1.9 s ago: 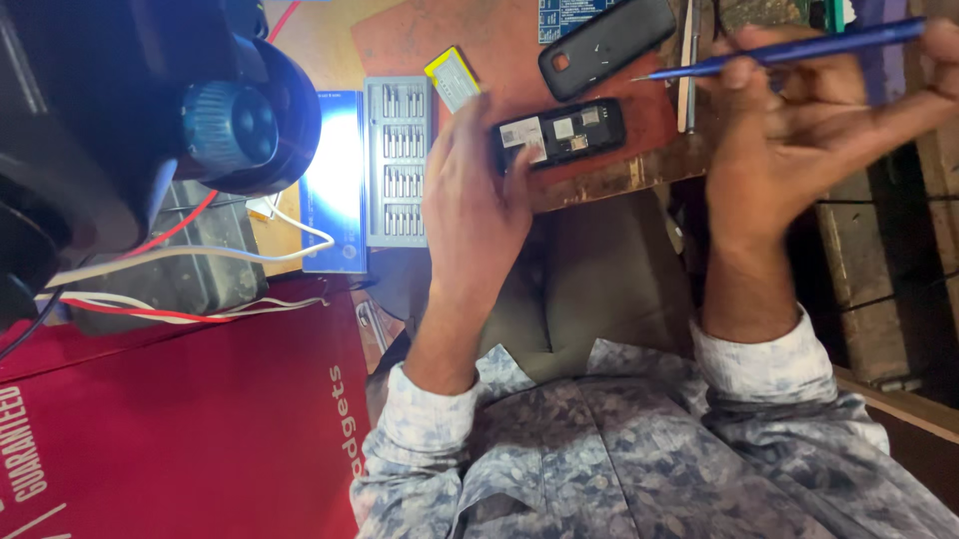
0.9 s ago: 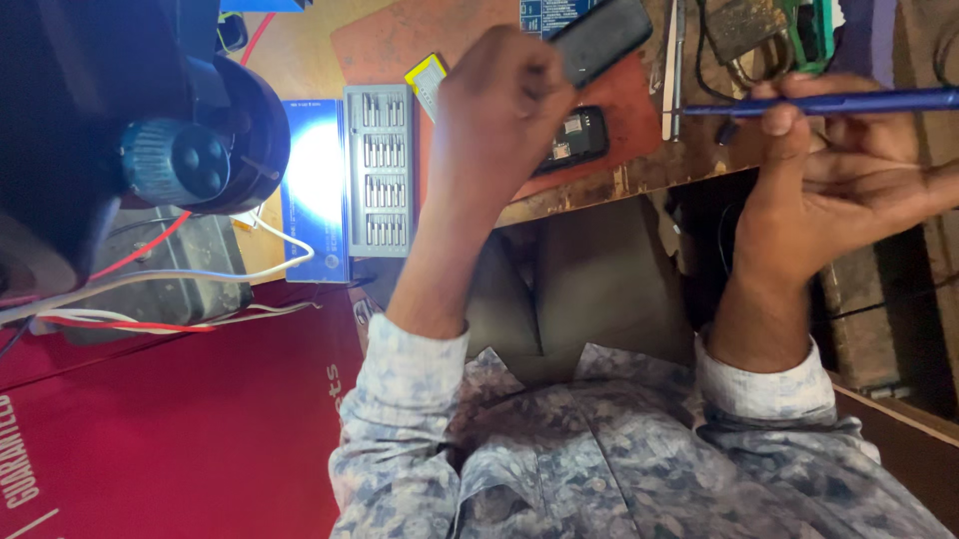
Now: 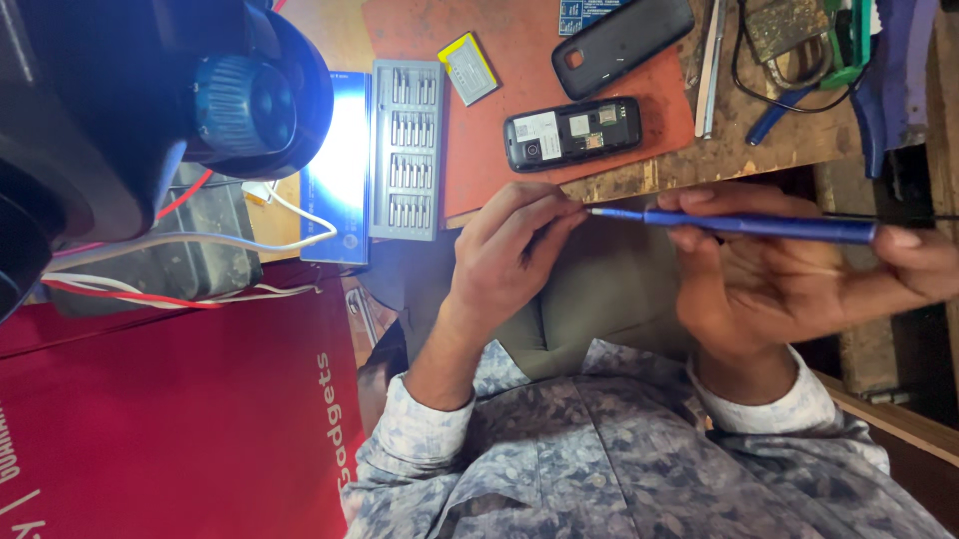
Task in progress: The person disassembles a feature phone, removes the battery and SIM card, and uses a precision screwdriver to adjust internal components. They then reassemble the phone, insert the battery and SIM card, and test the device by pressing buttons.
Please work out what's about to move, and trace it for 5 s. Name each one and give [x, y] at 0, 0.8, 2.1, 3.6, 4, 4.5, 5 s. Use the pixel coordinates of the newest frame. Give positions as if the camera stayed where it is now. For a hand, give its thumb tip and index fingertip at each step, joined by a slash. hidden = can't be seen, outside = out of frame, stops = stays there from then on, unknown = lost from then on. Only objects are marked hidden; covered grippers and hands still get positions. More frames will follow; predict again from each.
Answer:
blue precision screwdriver: [742, 225] [722, 235] [720, 109] [690, 101] [713, 102] stops
black feature phone body: [572, 133] [572, 133] [568, 128] [578, 125] [580, 125] [585, 123] [592, 119]
left hand: [580, 215]/[567, 201] [585, 212]/[576, 202] [613, 161]/[640, 108] [641, 149]/[637, 103] [631, 160]/[637, 104] stops
right hand: [690, 224]/[743, 205] [680, 238]/[780, 204] [703, 124]/[798, 88] [683, 122]/[756, 75] [689, 119]/[781, 66] [684, 123]/[789, 75] [679, 133]/[787, 86]

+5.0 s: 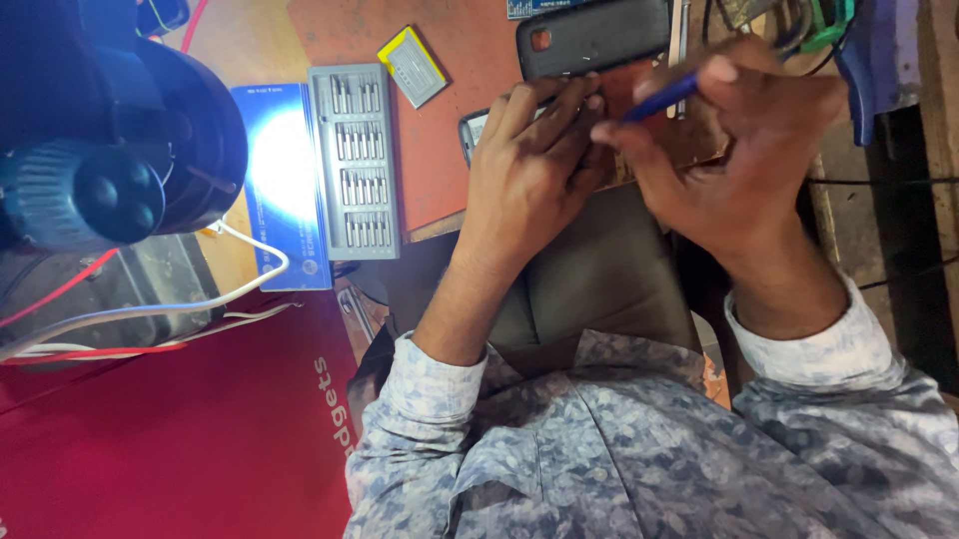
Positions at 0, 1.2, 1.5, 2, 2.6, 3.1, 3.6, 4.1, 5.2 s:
blue precision screwdriver: [659, 100] [653, 103] [669, 91] [682, 97] [828, 91] [856, 124] [839, 140] [707, 220] [611, 262]
black feature phone body: [530, 129] [575, 124] stops
small metal screwdriver bit: hidden hidden hidden hidden [672, 108] [723, 134] [682, 157] [554, 230] [502, 254]
left hand: [598, 154]/[596, 104] [539, 107]/[564, 63] [563, 70]/[569, 67] [558, 77]/[574, 57] [552, 72]/[578, 50] [566, 60]/[568, 66] [590, 34]/[582, 15] [496, 238]/[454, 226] [509, 245]/[457, 249]
right hand: [631, 130]/[728, 77] [639, 132]/[761, 60] [648, 118]/[763, 58] [659, 120]/[755, 62] [813, 83]/[869, 66] [870, 111]/[889, 107] [817, 129]/[866, 134] [677, 234]/[744, 196] [644, 272]/[636, 188]

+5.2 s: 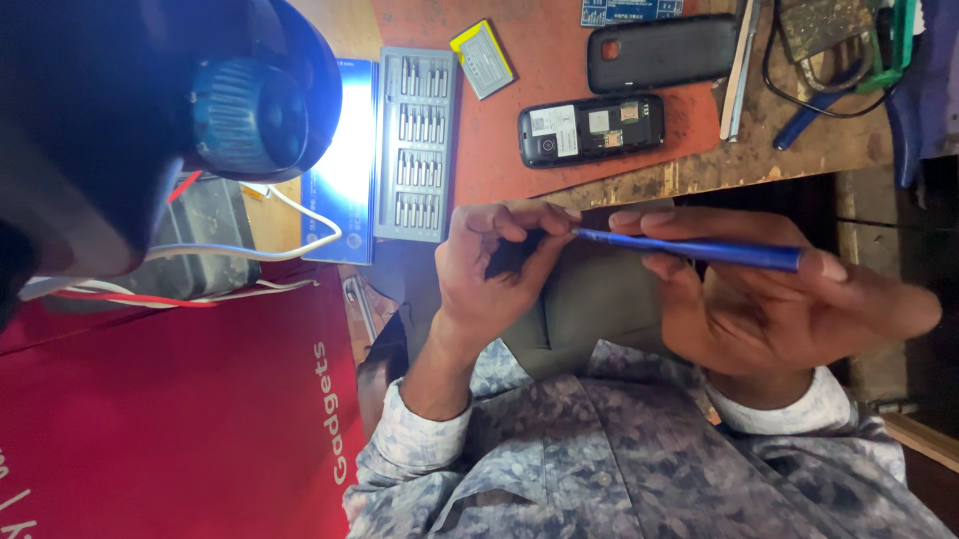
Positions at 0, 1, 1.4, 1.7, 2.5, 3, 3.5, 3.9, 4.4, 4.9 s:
blue precision screwdriver: [692, 249] [568, 69] [557, 53] [541, 43] [540, 41] [542, 45] [555, 51] [753, 25] [869, 119] [863, 125]
black feature phone body: [592, 129] [580, 131] [578, 130] [568, 128] [566, 128] [573, 127] [579, 122] [587, 126] [572, 127] [580, 125]
small metal screwdriver bit: [578, 231] hidden hidden hidden hidden hidden hidden [610, 69] [732, 133] [710, 152]
left hand: [561, 232]/[514, 228] [506, 124]/[490, 84] [518, 148]/[483, 94] [549, 155]/[489, 113] [547, 155]/[484, 110] [546, 156]/[488, 108] [544, 156]/[486, 109] [545, 162]/[505, 74] [542, 181]/[540, 99] [539, 152]/[544, 106]
right hand: [723, 262]/[734, 176] [570, 89]/[624, 34] [550, 73]/[608, 9] [537, 74]/outside [532, 69]/outside [535, 76]/[582, 8] [529, 65]/[600, 5] [725, 24]/outside [883, 103]/[912, 110] [849, 114]/[899, 118]

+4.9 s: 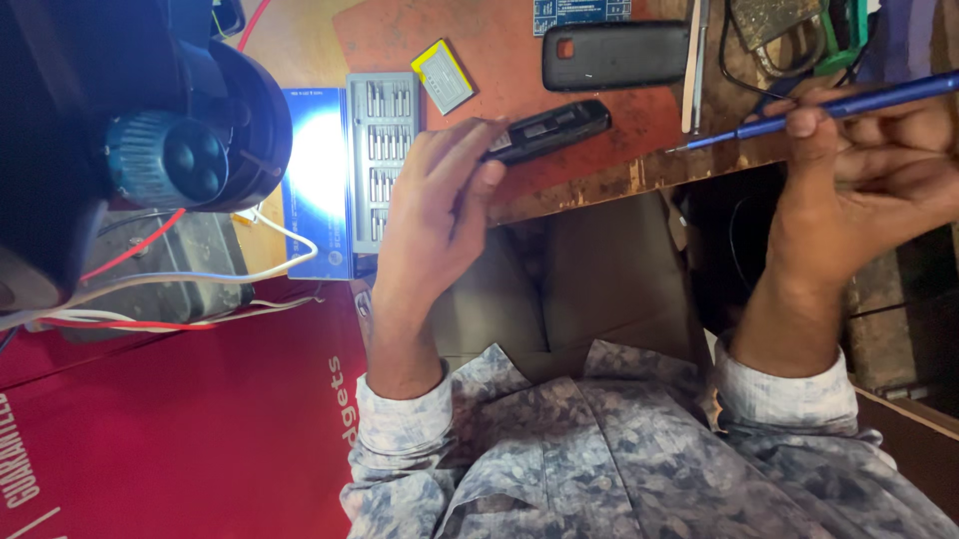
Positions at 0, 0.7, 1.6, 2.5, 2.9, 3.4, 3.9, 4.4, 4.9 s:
blue precision screwdriver: [824, 112] [832, 118] [873, 133] [685, 260] [691, 268] [679, 267] [672, 226] [651, 112] [688, 115]
black feature phone body: [539, 135] [532, 161] [537, 159] [537, 159] [537, 159] [537, 159] [537, 159] [528, 156] [536, 153]
small metal screwdriver bit: [676, 150] [686, 151] [721, 157] [569, 263] [568, 257] [569, 256] hidden hidden hidden
left hand: [498, 166]/[498, 121] [496, 197]/[501, 141] [596, 89]/[577, 70] [566, 258]/[536, 242] [563, 256]/[526, 240] [563, 251]/[531, 243] [566, 184]/[547, 171] [566, 156]/[567, 93] [566, 155]/[577, 89]
right hand: [808, 103]/[860, 102] [823, 102]/[859, 102] [869, 128]/[907, 134] [654, 265]/[776, 245] [661, 276]/[705, 246] [650, 290]/[698, 246] [640, 220]/[671, 201] [648, 110]/[715, 104] [676, 125]/[751, 107]

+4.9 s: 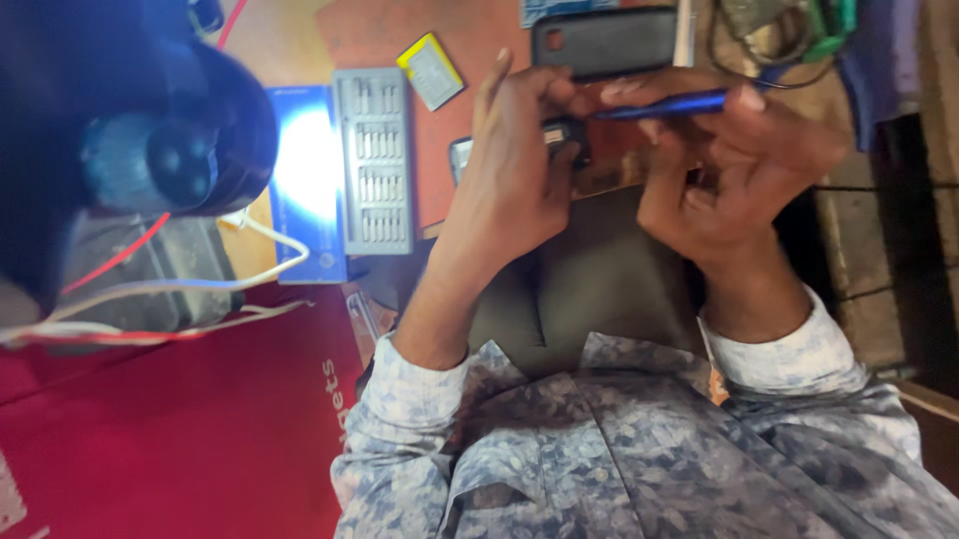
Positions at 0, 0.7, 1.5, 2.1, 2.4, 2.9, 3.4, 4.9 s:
blue precision screwdriver: [670, 106] [703, 130] [740, 158] [638, 253] [671, 203] [740, 95] [697, 75] [672, 43]
black feature phone body: [521, 151] hidden hidden [576, 74] [576, 74] [576, 74] [555, 135] [554, 137]
small metal screwdriver bit: hidden hidden hidden hidden hidden [628, 82] [616, 96] [606, 104]
left hand: [552, 152]/[558, 85] [631, 105]/[582, 104] [588, 115]/[572, 102] [584, 162]/[513, 169] [576, 138]/[524, 138] [557, 160]/[572, 94] [556, 167]/[568, 91] [603, 155]/[570, 106]
right hand: [659, 116]/[732, 94] [676, 148]/[705, 119] [697, 177]/[709, 180] [648, 327]/[679, 321] [727, 264]/[660, 169] [719, 112]/[918, 126] [694, 94]/[790, 70] [663, 60]/[750, 5]

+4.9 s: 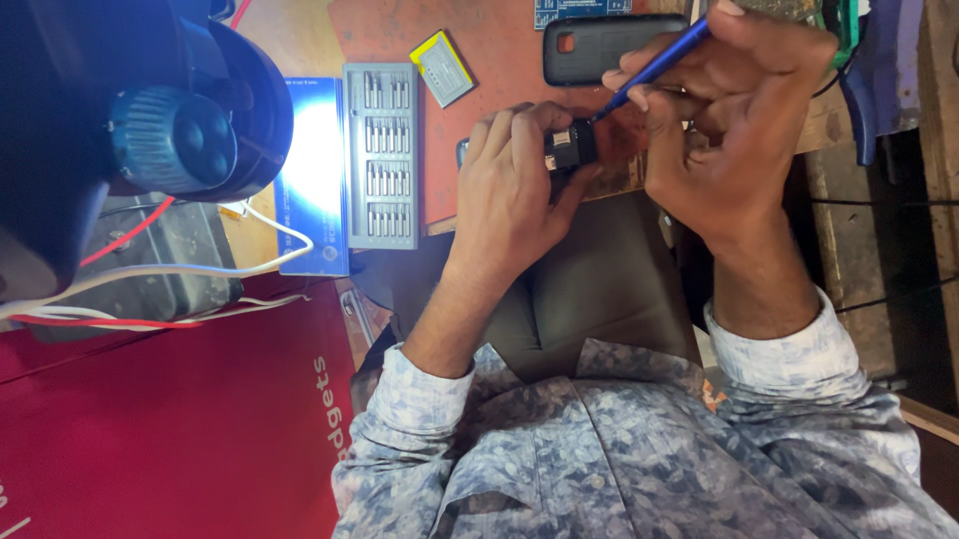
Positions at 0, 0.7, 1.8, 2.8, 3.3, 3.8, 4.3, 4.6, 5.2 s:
blue precision screwdriver: [656, 66] [654, 73] [652, 76] [665, 84] [668, 163] [415, 184] [367, 193] stops
black feature phone body: [535, 151] [535, 153] [539, 148] [535, 152] [546, 167] stops
small metal screwdriver bit: [590, 120] [590, 121] hidden hidden [560, 219] [468, 279] [398, 324] [424, 286] [392, 109]
left hand: [589, 168]/[558, 119] [588, 170]/[561, 122] [595, 168]/[567, 121] [594, 169]/[567, 124] [570, 220]/[559, 205] [424, 318]/[438, 309] [404, 328]/[394, 324] [414, 286]/[429, 282] [414, 283]/[436, 279]
right hand: [648, 81]/[729, 37] [629, 77]/[716, 34] [632, 103]/[707, 45] [637, 100]/[746, 66] [636, 173]/[762, 133] [450, 231]/[404, 215] [426, 213]/[378, 201] [422, 300]/[408, 289] [419, 126]/[411, 113]

